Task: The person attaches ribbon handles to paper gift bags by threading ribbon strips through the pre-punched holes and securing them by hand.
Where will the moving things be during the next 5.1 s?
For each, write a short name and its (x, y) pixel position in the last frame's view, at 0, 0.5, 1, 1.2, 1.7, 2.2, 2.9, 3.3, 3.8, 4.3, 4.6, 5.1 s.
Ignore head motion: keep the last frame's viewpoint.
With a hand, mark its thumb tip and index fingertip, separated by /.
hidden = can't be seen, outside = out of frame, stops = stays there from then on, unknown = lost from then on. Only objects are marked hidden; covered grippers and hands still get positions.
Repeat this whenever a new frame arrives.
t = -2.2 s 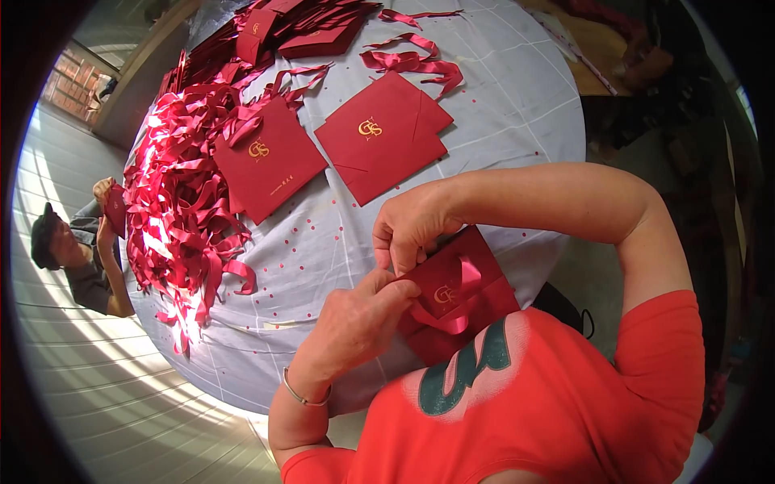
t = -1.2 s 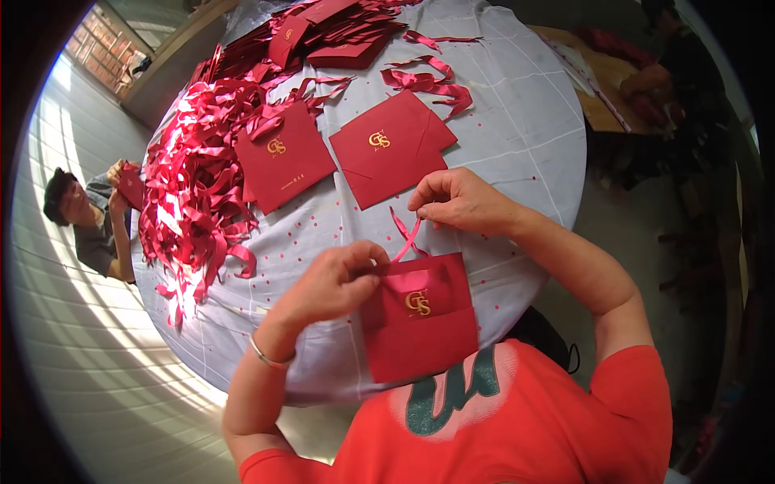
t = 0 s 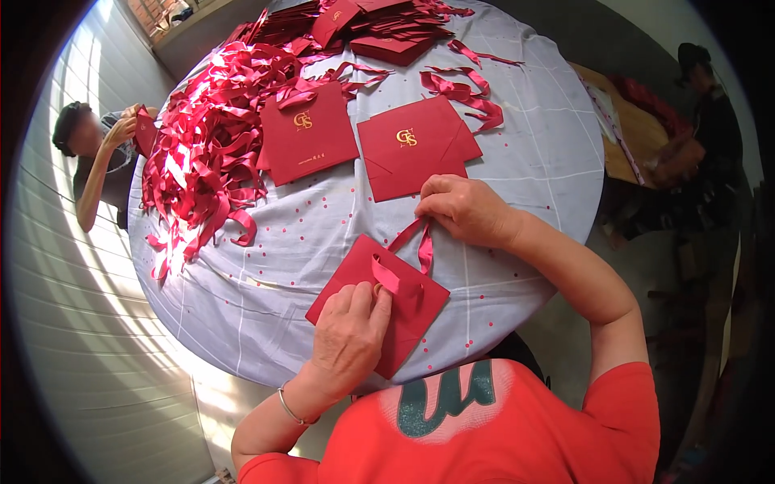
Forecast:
red paper gift bag with gold logo: (381, 302) (381, 303) (383, 303) (383, 303) (382, 304) (383, 301) (398, 344) (415, 300) stops
red satin ribbon: (406, 250) (406, 251) (404, 252) (408, 251) (415, 245) (420, 236) (439, 252) (436, 210) stops
red satin ribbon: (477, 104) (477, 104) (477, 104) (477, 104) (477, 104) (477, 104) (475, 100) (473, 98) (482, 106) (485, 187) (485, 188) (480, 194)
left hand: (378, 313)/(383, 289) (377, 310)/(383, 288) (369, 301)/(395, 271) (369, 302)/(396, 274) (373, 304)/(390, 277) (373, 297)/(389, 273) (391, 340)/(387, 294) (362, 287)/(342, 255) (421, 266)/(425, 248) (422, 265)/(426, 246) (422, 260)/(422, 250) (424, 259)/(424, 251)
right hand: (431, 214)/(422, 211) (438, 220)/(425, 214) (433, 217)/(428, 208) (443, 203)/(437, 193) (456, 199)/(452, 194) (464, 196)/(460, 193) (515, 264)/(457, 258) (486, 121)/(481, 115) (493, 153)/(494, 151) (455, 257)/(453, 243) (454, 264)/(452, 254) (449, 273)/(453, 270)

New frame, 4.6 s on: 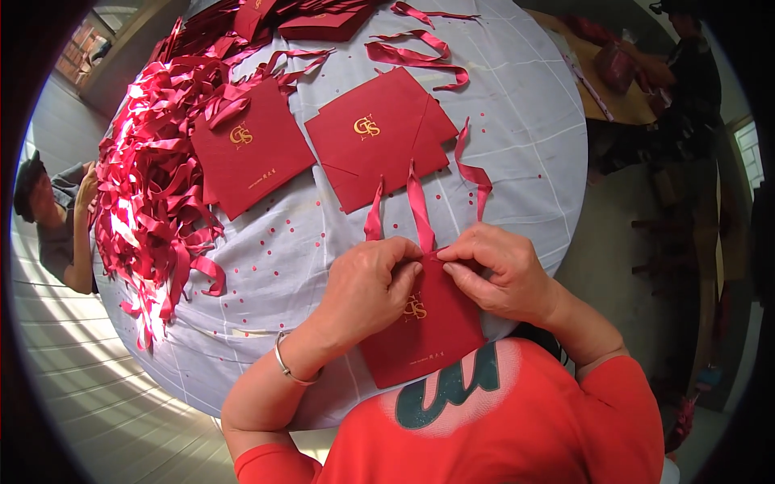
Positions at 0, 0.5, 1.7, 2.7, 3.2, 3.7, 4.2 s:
red satin ribbon: (477, 177) (472, 185) (461, 278) (460, 270) (464, 272) (480, 259) (481, 384)
left hand: (415, 267)/(412, 254) (418, 265)/(415, 255) (435, 281)/(424, 268) (434, 281)/(420, 270) (434, 279)/(421, 270) (425, 274)/(435, 251) (430, 272)/(431, 254)
right hand: (454, 267)/(449, 258) (450, 278)/(455, 275) (444, 254)/(435, 250) (417, 164)/(420, 156) (471, 226)/(484, 256) (492, 249)/(485, 244) (479, 389)/(472, 378)

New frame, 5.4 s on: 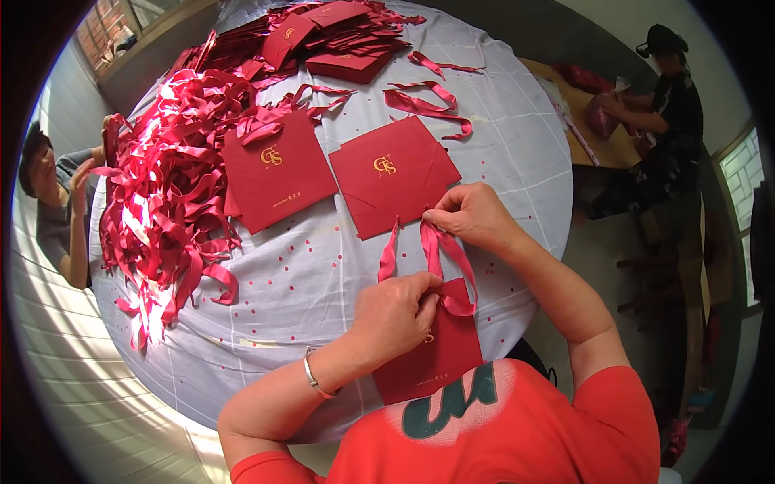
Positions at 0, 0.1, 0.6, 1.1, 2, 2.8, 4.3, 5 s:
red paper gift bag with gold logo: (430, 342) (431, 342) (430, 342) (431, 340) (420, 342) (416, 352) (402, 360) (417, 356)
red satin ribbon: (460, 266) (461, 265) (461, 269) (482, 282) (424, 245) (417, 264) (406, 269) (429, 324)
left hand: (435, 296)/(436, 285) (436, 296)/(437, 284) (437, 296)/(437, 286) (433, 293)/(430, 281) (426, 292)/(426, 277) (363, 321)/(375, 303) (371, 326)/(379, 321) (381, 333)/(377, 320)
right hand: (431, 214)/(439, 217) (429, 211)/(438, 217) (426, 209)/(435, 211) (474, 222)/(478, 224) (447, 293)/(446, 285) (434, 303)/(435, 294) (391, 336)/(396, 337) (386, 310)/(382, 306)

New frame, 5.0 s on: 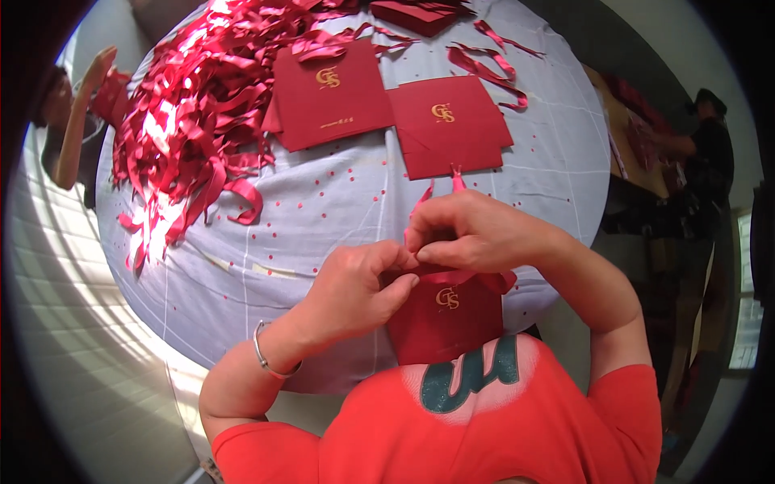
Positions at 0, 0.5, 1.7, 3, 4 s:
red paper gift bag with gold logo: (446, 310) (446, 307) (440, 305) (442, 312) (429, 313)
red satin ribbon: (424, 198) (424, 198) (424, 198) (424, 198) (373, 225)
red satin ribbon: (466, 277) (477, 289) (430, 267) (418, 268) (398, 256)
left hand: (412, 279)/(411, 264) (405, 295)/(398, 282) (396, 287)/(402, 266) (394, 264)/(388, 255) (378, 221)/(384, 224)
right hand: (424, 255)/(420, 250) (413, 280)/(402, 273) (411, 155)/(422, 148) (422, 249)/(436, 247) (424, 265)/(400, 226)

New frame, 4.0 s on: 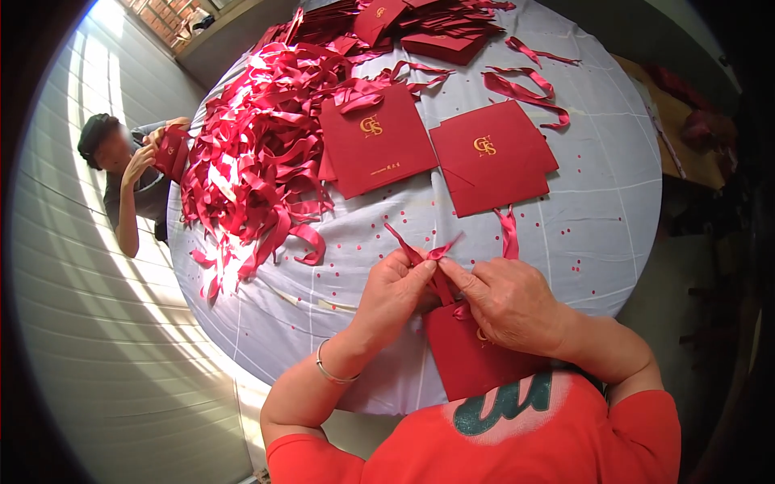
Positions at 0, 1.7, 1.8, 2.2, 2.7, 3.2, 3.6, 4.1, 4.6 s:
red paper gift bag with gold logo: (482, 344) (406, 124) (391, 122) (383, 172) stops
red satin ribbon: (424, 264) (328, 48) (316, 50) hidden hidden hidden hidden hidden hidden
red satin ribbon: (451, 290) (343, 89) (329, 69) (363, 133) stops
red paper gift bag with gold logo: (489, 157) (489, 157) (489, 157) (489, 157) (496, 164) (531, 209) (489, 320) (484, 339) (479, 337)
red satin ribbon: (528, 97) (528, 97) (528, 97) (528, 97) (528, 97) (528, 97) (528, 97) (521, 96) (549, 186)
left hand: (430, 260)/(436, 262) (308, 199)/(318, 192) (310, 197)/(316, 190) (380, 229)/(362, 199) (385, 237)/(371, 206) (417, 256)/(419, 228) (445, 277)/(445, 247) (465, 314)/(474, 297) (462, 302)/(467, 289)
right hand: (474, 299)/(448, 264) (407, 104)/(391, 80) (386, 88)/(373, 64) (463, 125)/(461, 101) (502, 179)/(505, 158) (534, 232)/(547, 221) (491, 349)/(498, 332) (550, 130)/(550, 123) (542, 253)/(537, 247)

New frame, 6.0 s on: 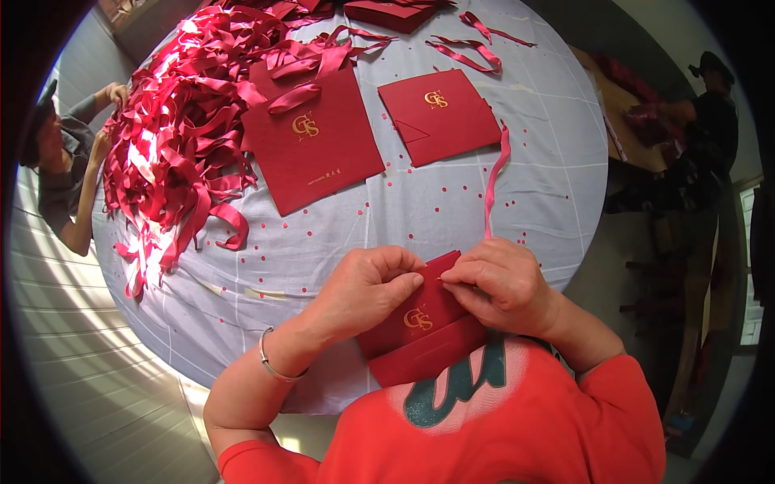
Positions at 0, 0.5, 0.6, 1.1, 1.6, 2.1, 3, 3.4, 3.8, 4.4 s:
red paper gift bag with gold logo: (421, 321) (422, 324) (422, 324) (428, 326) (439, 334) (428, 327) (426, 322) (423, 323) (412, 323) (401, 330)
red satin ribbon: (495, 179) (491, 182) (493, 185) (501, 178) (491, 281) (466, 267) (547, 303) (513, 255) (465, 264) (373, 263)
left hand: (417, 279)/(421, 275) (421, 277)/(423, 273) (417, 278)/(423, 273) (428, 281)/(417, 271) (439, 292)/(426, 284) (419, 280)/(407, 271) (412, 277)/(415, 259) (383, 284)/(400, 266) (353, 288)/(375, 277) (347, 289)/(362, 287)
right hand: (454, 284)/(455, 278) (449, 282)/(444, 277) (446, 283)/(443, 279) (446, 251)/(438, 245) (430, 276)/(408, 271) (424, 183)/(420, 167) (614, 328)/(583, 297) (575, 264)/(552, 193) (518, 245)/(483, 203) (412, 288)/(405, 278)

